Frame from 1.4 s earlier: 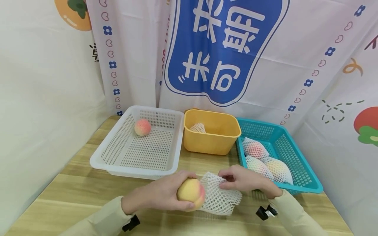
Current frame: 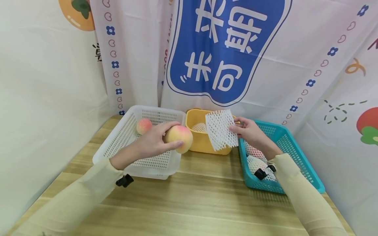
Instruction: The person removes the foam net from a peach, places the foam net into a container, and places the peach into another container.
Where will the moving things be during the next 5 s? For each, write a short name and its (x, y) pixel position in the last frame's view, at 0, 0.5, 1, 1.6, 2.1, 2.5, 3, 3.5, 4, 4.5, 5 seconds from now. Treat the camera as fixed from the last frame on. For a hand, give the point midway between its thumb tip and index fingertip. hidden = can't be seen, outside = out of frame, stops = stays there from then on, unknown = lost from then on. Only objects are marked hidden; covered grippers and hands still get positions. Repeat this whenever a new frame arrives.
yellow peach with pink tip: (179, 139) (171, 122) (169, 109) (169, 110) (167, 112) (167, 115) (163, 121) (162, 123) (162, 127) stops
white foam net: (221, 129) (221, 119) (221, 119) (222, 120) (217, 130) stops
left hand: (177, 135) (169, 119) (167, 106) (165, 106) (164, 110) (164, 113) (160, 118) (159, 121) (160, 123) (161, 117) (164, 115)
right hand: (224, 125) (224, 117) (225, 117) (225, 117) (225, 120) (224, 119) (215, 124) (209, 131) (204, 141) (206, 139) (209, 135)

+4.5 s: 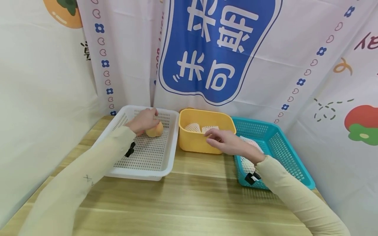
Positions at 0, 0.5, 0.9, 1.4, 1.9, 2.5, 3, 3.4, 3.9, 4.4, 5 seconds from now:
left hand: (153, 117) (156, 116) (161, 119) (164, 126) (170, 140) (175, 153) (176, 156) (176, 161) (175, 161) (171, 161) (169, 162)
right hand: (200, 139) (202, 135) (208, 134) (220, 130) (230, 129) (237, 131) (239, 136) (239, 139) (238, 144) (238, 144) (241, 142)

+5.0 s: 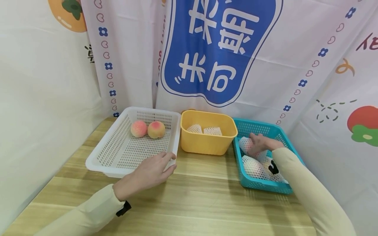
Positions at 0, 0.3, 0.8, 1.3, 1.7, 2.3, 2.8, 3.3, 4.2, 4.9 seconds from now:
pink peach: (250, 146) (254, 140) (254, 132) (240, 138) (227, 154) (216, 177) (210, 189) (204, 193) (198, 195) (197, 195)
white foam net: (249, 146) (253, 141) (253, 132) (236, 138) (223, 153) (213, 177) (207, 188) (201, 193) (196, 194) (196, 195)
left hand: (170, 163) (171, 162) (171, 159) (184, 157) (193, 159) (193, 169) (191, 183) (187, 195) (188, 195) (191, 196)
right hand: (243, 143) (246, 138) (247, 132) (232, 139) (218, 154) (208, 175) (202, 186) (197, 190) (189, 191) (187, 190)

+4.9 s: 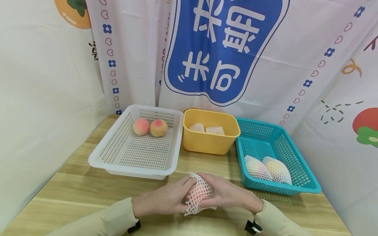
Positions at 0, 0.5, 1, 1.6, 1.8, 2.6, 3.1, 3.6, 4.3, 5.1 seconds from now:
pink peach: (199, 195) (197, 195) (195, 195) (193, 195) (191, 194) (189, 191) (191, 188) (185, 165) (172, 139) (156, 128)
white foam net: (199, 195) (199, 196) (200, 196) (205, 197) (207, 197) (214, 192) (218, 179) (216, 158) (208, 132) (212, 115)
left hand: (193, 195) (189, 195) (188, 194) (193, 195) (193, 194) (190, 191) (192, 188) (190, 164) (174, 138) (156, 126)
right hand: (189, 189) (191, 189) (193, 190) (198, 192) (203, 193) (211, 184) (213, 169) (215, 152) (211, 126) (215, 109)

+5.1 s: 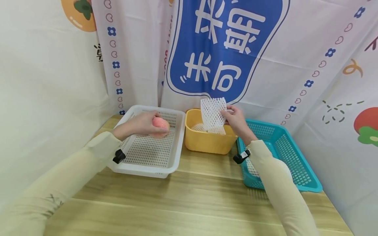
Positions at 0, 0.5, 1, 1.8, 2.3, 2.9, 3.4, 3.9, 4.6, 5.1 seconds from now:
pink peach: (159, 127) (152, 128) (146, 132) (139, 131) (137, 134) stops
white foam net: (213, 115) (209, 116) (202, 118) (200, 123) stops
left hand: (159, 126) (154, 126) (148, 133) (143, 130) (138, 134) (138, 134) (146, 129) (152, 128) (165, 134) (171, 141)
right hand: (216, 109) (211, 112) (203, 115) (206, 120) (209, 119) (206, 122) (212, 125) (219, 129) (230, 133) (236, 134)

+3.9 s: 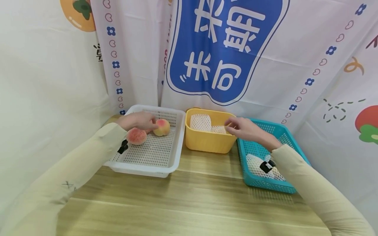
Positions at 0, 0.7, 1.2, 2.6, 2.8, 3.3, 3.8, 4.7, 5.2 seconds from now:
pale peach in foam net: (259, 167) (259, 167) (259, 167) (259, 167) (259, 167) (257, 164) (255, 161) (251, 147) (240, 148)
left hand: (152, 127) (165, 134) (171, 141) (170, 165) stops
right hand: (219, 128) (230, 132) (236, 133) (242, 157) (243, 158) (242, 163) (242, 161) (245, 147) (236, 151)

